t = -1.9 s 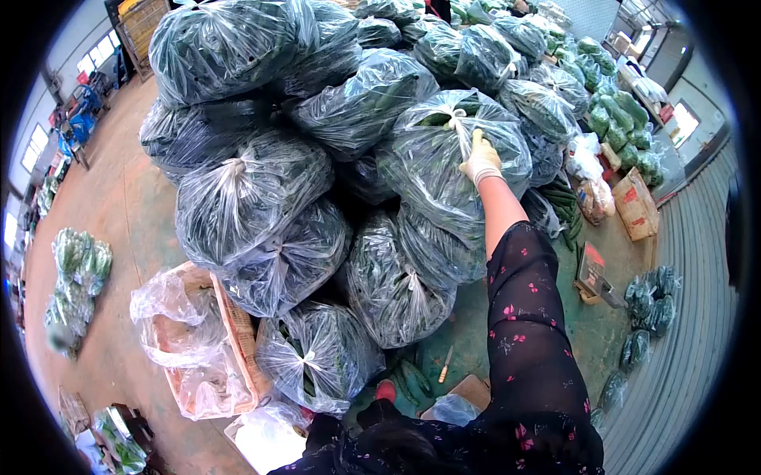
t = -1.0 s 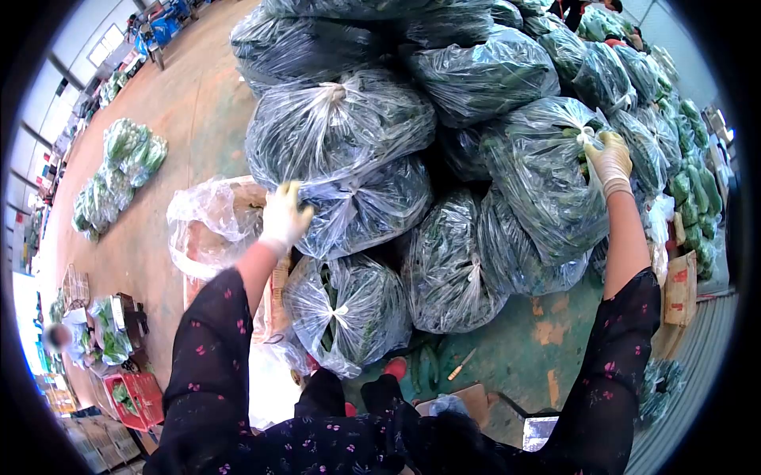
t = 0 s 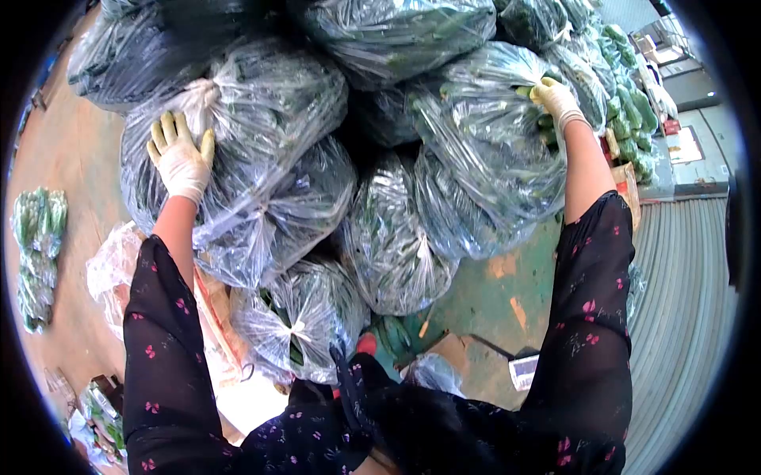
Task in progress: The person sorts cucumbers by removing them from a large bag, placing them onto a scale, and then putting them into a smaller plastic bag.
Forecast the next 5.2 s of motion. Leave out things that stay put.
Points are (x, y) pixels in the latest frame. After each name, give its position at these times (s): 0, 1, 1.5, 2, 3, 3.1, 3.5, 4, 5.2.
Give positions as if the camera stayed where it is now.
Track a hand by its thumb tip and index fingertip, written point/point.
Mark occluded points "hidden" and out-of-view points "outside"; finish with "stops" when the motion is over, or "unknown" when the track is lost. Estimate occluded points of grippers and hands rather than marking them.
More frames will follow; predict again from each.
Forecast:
large clear bag of cucumbers: (490, 133) (495, 157) (492, 174) (378, 299) (332, 346) (327, 346) (361, 322) (309, 334) (347, 300)
left hand: (206, 128)/(177, 108) (204, 128)/(176, 108) (206, 128)/(176, 108) (207, 126)/(176, 107) (300, 369)/(318, 372) (307, 359)/(327, 359) (308, 348)/(323, 336) (221, 312)/(243, 307) (303, 368)/(316, 368)
right hand: (530, 81)/(529, 84) (541, 158)/(541, 174) (527, 304)/(520, 308) (393, 385)/(392, 395) (378, 393)/(376, 391) (377, 395)/(376, 393) (390, 399)/(391, 394) (339, 375)/(325, 359) (418, 348)/(416, 347)

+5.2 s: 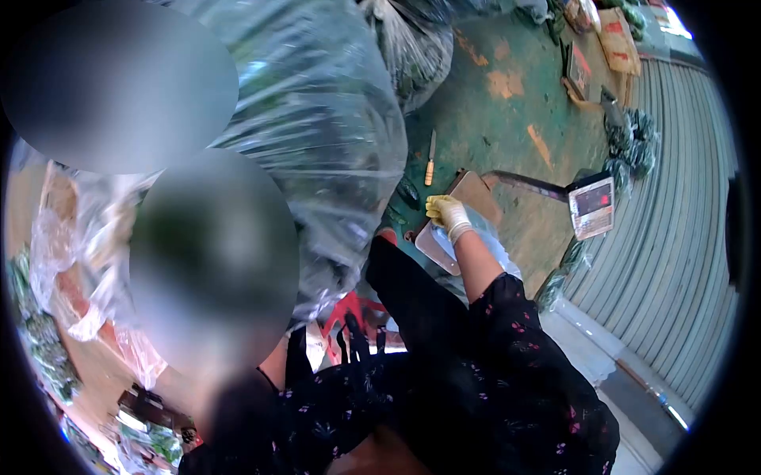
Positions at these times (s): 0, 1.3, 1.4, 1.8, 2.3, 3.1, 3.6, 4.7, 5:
large clear bag of cucumbers: (297, 142) (283, 342) (273, 325) (252, 239) (260, 278) (262, 278) (267, 271) (259, 269) (258, 285)
wooden-handled knife: (430, 160) (471, 250) (445, 272) (341, 212) (270, 101) (239, 37) (215, 149) hidden (279, 116)
left hand: (256, 273)/(278, 266) (267, 357)/(226, 334) (202, 300)/(124, 325) (134, 130)/(127, 103) (187, 197)/(161, 169) (136, 180)/(117, 148) (51, 165)/(84, 160) (49, 236)/(71, 237) (32, 222)/(55, 221)
right hand: (431, 195)/(427, 195) (475, 296)/(470, 274) (461, 315)/(446, 297) (396, 293)/(389, 243) (364, 200)/(370, 141) (297, 136)/(325, 65) (320, 275)/(336, 201) (657, 30)/(617, 7) (392, 228)/(395, 186)

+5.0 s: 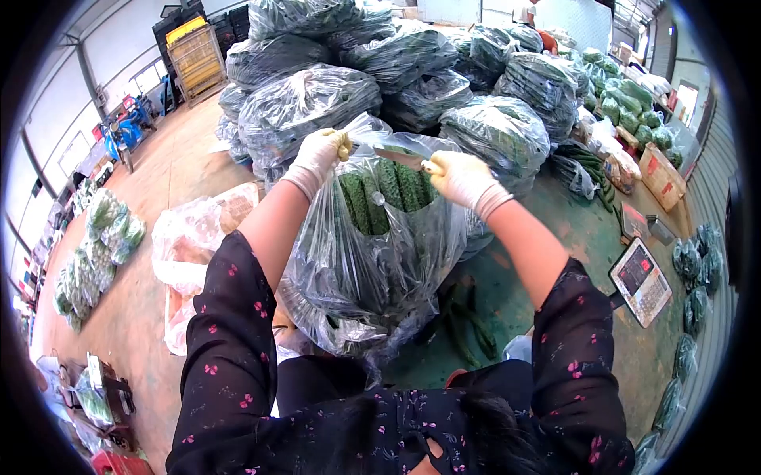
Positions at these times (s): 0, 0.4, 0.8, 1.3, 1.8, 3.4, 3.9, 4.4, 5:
large clear bag of cucumbers: (375, 232) (373, 227) (377, 229) (367, 225) (358, 231) (353, 229) (376, 222) (369, 220) (374, 235)
wooden-handled knife: (410, 162) (372, 130) (406, 149) (396, 153) (382, 106) hidden hidden (387, 267) (326, 304)
left hand: (345, 127)/(348, 135) (350, 136)/(352, 145) (343, 127)/(344, 137) (354, 127)/(351, 131) (247, 175)/(248, 178) (384, 240)/(380, 237) (371, 274)/(357, 245) (303, 284)/(307, 282) (269, 282)/(271, 278)
right hand: (433, 167)/(436, 166) (385, 138)/(396, 141) (425, 156)/(435, 151) (403, 163)/(394, 171) (372, 131)/(378, 133) (400, 218)/(405, 228) (452, 218)/(440, 206) (383, 324)/(382, 299) (322, 340)/(327, 322)

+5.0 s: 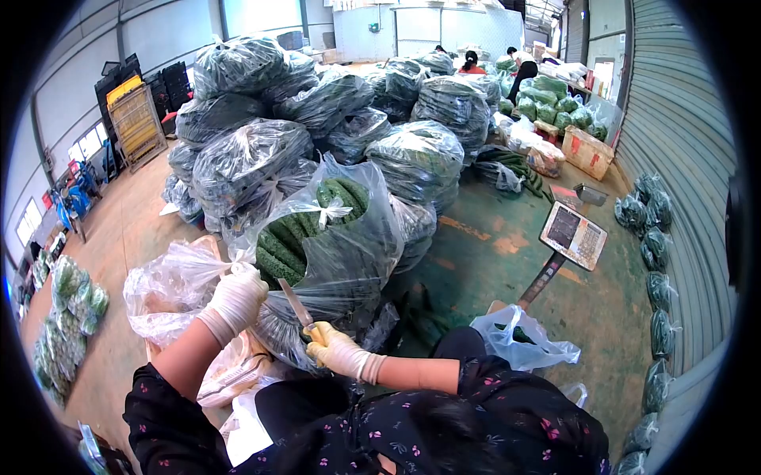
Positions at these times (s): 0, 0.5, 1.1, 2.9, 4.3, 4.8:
large clear bag of cucumbers: (327, 243) (313, 247) (312, 243) (301, 227) (309, 242) (314, 246)
wooden-handled knife: (300, 310) (254, 312) (298, 246) (351, 210) (345, 308) (425, 216)
straight green cucumber: hidden hidden (259, 268) (259, 268) (259, 268) (280, 306)
left hand: (250, 296)/(251, 293) (203, 264)/(199, 267) (146, 198)/(151, 206) (327, 253)/(340, 257) (307, 281)/(318, 290) (283, 307)/(295, 323)
right hand: (303, 341)/(304, 326) (256, 330)/(256, 318) (306, 283)/(304, 255) (338, 238)/(339, 237) (361, 307)/(355, 302) (409, 236)/(410, 229)

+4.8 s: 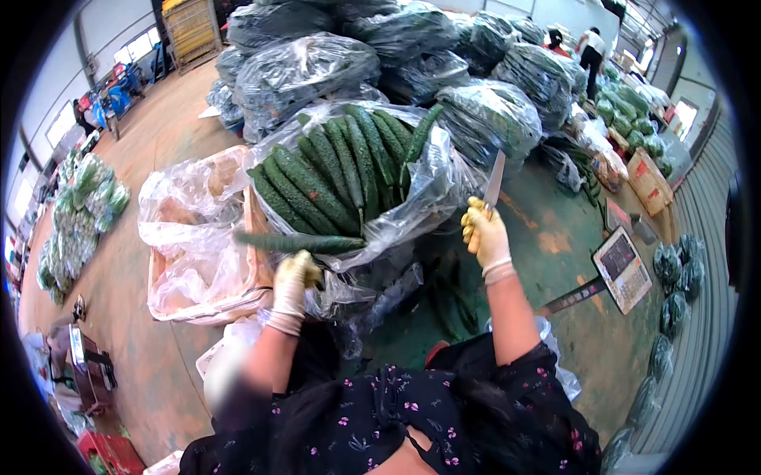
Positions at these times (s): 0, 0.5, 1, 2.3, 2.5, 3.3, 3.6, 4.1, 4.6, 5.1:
wooden-handled knife: (493, 190) (444, 307) (419, 333) stops
small translucent plastic bag: (549, 350) (549, 350) (549, 350) (549, 350) (546, 351) (533, 352) (542, 354) (545, 344) (502, 328) (437, 341)
straight green cucumber: (300, 242) (275, 256) (304, 279) hidden hidden hidden hidden hidden hidden hidden
left hand: (302, 247)/(311, 268) (267, 235)/(278, 236) (313, 261)/(313, 247) (394, 260)/(387, 223) (412, 299)/(417, 268) (426, 340)/(439, 316) (426, 339)/(432, 317) (411, 338)/(413, 319) (360, 324)/(361, 309) (364, 302)/(378, 304)
right hand: (470, 208)/(472, 199) (437, 311)/(434, 320) (424, 311)/(424, 313) (428, 201)/(425, 181) (409, 237)/(406, 229) (539, 349)/(541, 340) (519, 334)/(522, 324) (590, 320)/(582, 318) (575, 310)/(556, 298) (416, 341)/(419, 326)

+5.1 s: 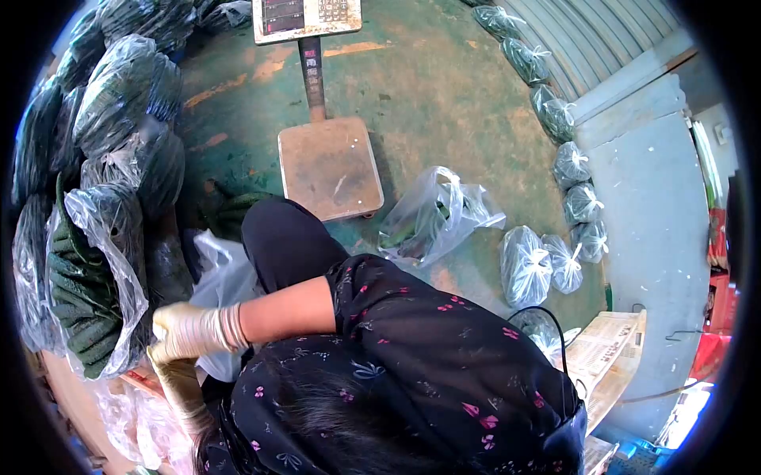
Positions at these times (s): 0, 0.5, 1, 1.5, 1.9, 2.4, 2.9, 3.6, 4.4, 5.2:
small translucent plastic bag: (224, 285) (248, 293) (259, 322) (263, 319) (262, 323) (262, 323) (262, 323) (262, 323) (262, 323) hidden
small clear bag with cucumbers: (434, 217) (434, 217) (434, 217) (442, 216) (424, 144) (303, 154) (275, 174) (210, 211) (210, 211) hidden
curved green cucumber: (68, 220) (68, 220) (68, 220) (68, 220) (68, 220) (68, 220) (68, 220) (68, 220) (65, 285) (135, 359)
left hand: (156, 349)/(165, 332) (209, 360)/(216, 356) (225, 366)/(232, 372) (253, 377)/(252, 378) (212, 349)/(212, 344) (189, 348)/(190, 339) (156, 350)/(158, 336) (137, 344)/(142, 327) (120, 372)/(115, 343) (121, 359)/(122, 351)
right hand: (160, 354)/(164, 330) (240, 385)/(240, 367) (408, 164)/(411, 112) (463, 140)/(456, 134) (431, 21)/(411, 22) (249, 80)/(245, 79) (219, 145)/(224, 130) (137, 199)/(134, 178) (101, 325)/(94, 312) (69, 310)/(52, 301)

